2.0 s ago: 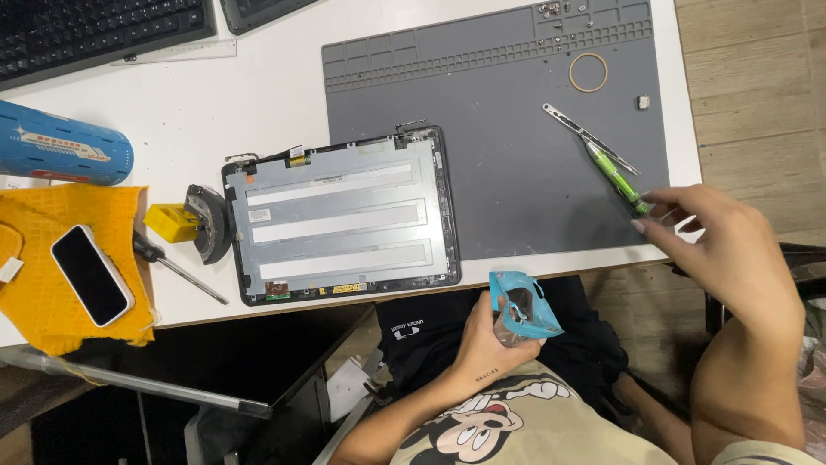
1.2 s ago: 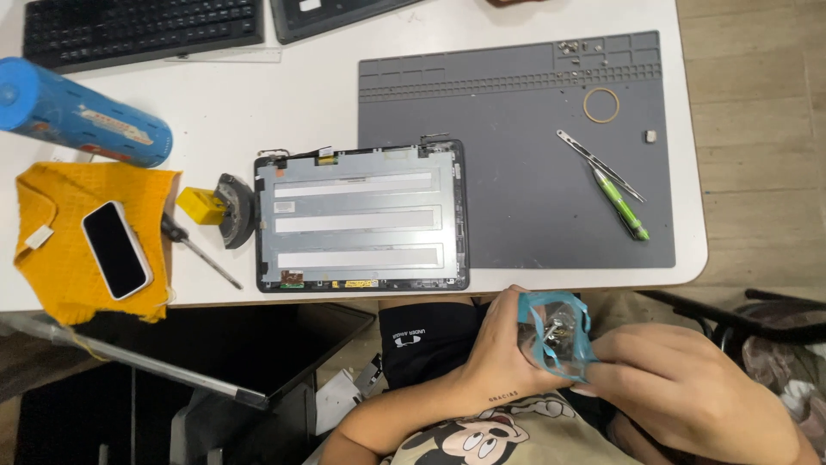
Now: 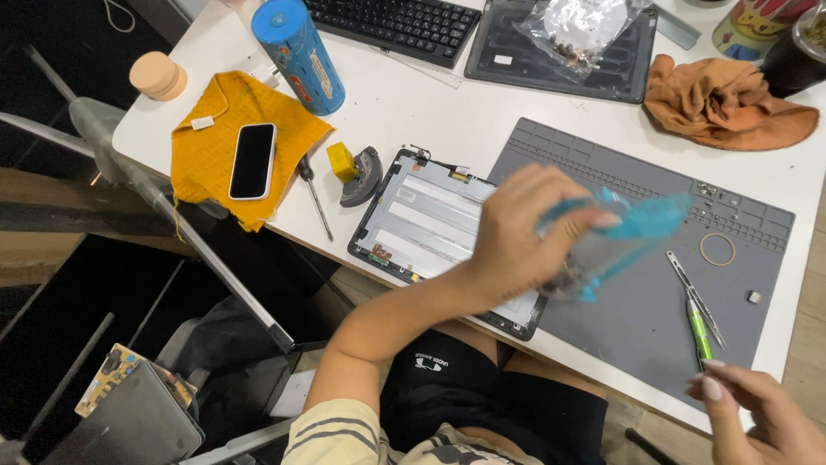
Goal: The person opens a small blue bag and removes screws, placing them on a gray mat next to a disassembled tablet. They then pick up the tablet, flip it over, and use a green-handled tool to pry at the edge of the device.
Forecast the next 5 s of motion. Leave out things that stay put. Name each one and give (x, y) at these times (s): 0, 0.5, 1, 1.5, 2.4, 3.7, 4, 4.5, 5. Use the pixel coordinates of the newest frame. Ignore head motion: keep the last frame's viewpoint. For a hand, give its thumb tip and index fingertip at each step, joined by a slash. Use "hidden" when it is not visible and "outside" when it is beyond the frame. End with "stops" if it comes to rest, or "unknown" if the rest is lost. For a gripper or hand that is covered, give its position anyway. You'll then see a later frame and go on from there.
blue-edged plastic bag of screws: (607, 243) (487, 58) (460, 56) (454, 62) (457, 73) stops
disassembled tablet screen panel: (445, 240) (445, 240) (445, 240) (445, 240) (445, 240) (462, 254) (466, 260) (520, 262) (541, 263)
left hand: (610, 222)/(594, 214) outside/(471, 27) outside/(439, 19) (448, 34)/(421, 42) (362, 213)/(357, 206) (407, 238)/(390, 225) (401, 255)/(380, 229) (445, 288)/(425, 242) (470, 345)/(460, 303)
right hand: (710, 377)/(711, 365) (661, 346)/(653, 373) unknown

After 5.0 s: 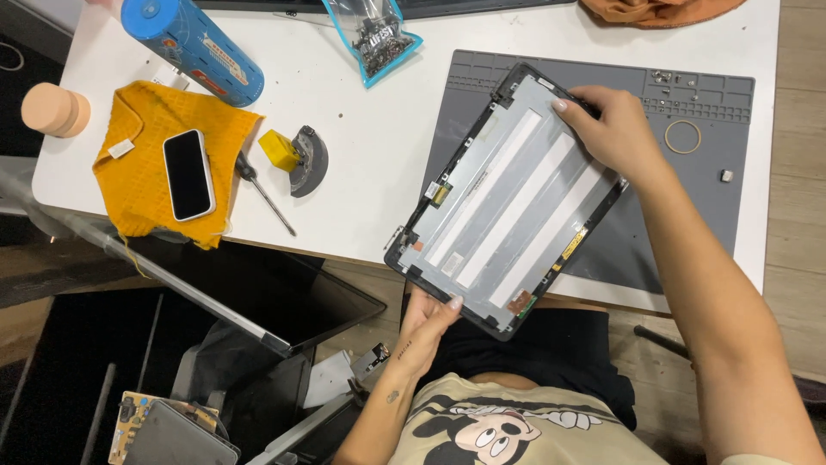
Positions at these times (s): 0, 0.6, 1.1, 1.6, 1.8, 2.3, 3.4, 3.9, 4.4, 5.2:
disassembled tablet screen panel: (510, 200) (499, 242) (492, 228) (492, 207) (486, 203) stops
green-handled precision screwdriver: (680, 231) (680, 231) (680, 231) (680, 231) (680, 231) (680, 231) (680, 231) (680, 231) (687, 233) (718, 303)
left hand: (458, 303)/(440, 263) (557, 399)/(586, 339) (616, 330)/(632, 311) (647, 287)/(669, 278) (646, 273)/(649, 279) (590, 337)/(591, 334) (521, 274)/(518, 251) (521, 264)/(520, 265) (520, 268)/(523, 271) (581, 265)/(583, 264)
right hand: (558, 104)/(554, 106) (401, 159)/(415, 161) (366, 227)/(373, 217) (417, 227)/(411, 211) (540, 215)/(525, 202) (600, 275)/(607, 257) (584, 271)/(585, 270) (621, 262)/(617, 262) (688, 252)/(698, 241) (700, 282)/(700, 289)

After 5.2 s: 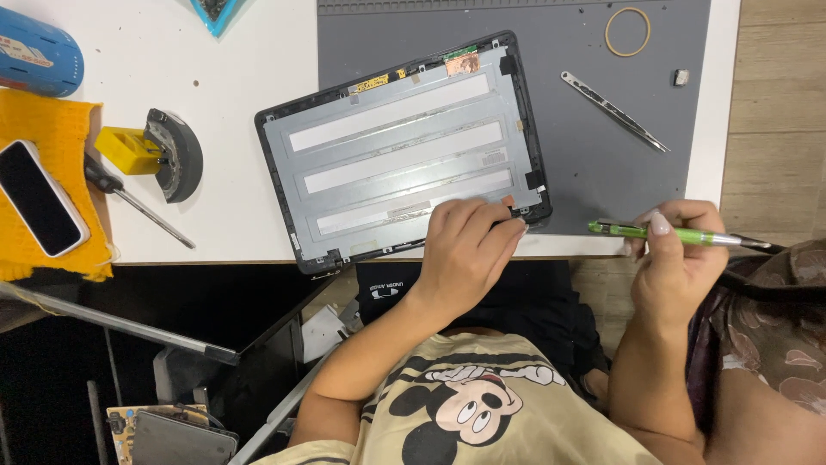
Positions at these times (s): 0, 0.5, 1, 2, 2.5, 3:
green-handled precision screwdriver: (678, 235) (618, 235) (623, 227) (600, 171) (643, 186) (640, 194)
left hand: (518, 226)/(519, 225) (515, 236)/(518, 234) (525, 246)/(534, 237) (520, 243)/(529, 236) (505, 244)/(513, 237) (520, 238)/(510, 224)
right hand: (657, 215)/(658, 221) (628, 213)/(605, 231) (653, 200)/(611, 224) (597, 180)/(611, 161) (660, 171)/(645, 178) (685, 168)/(638, 184)

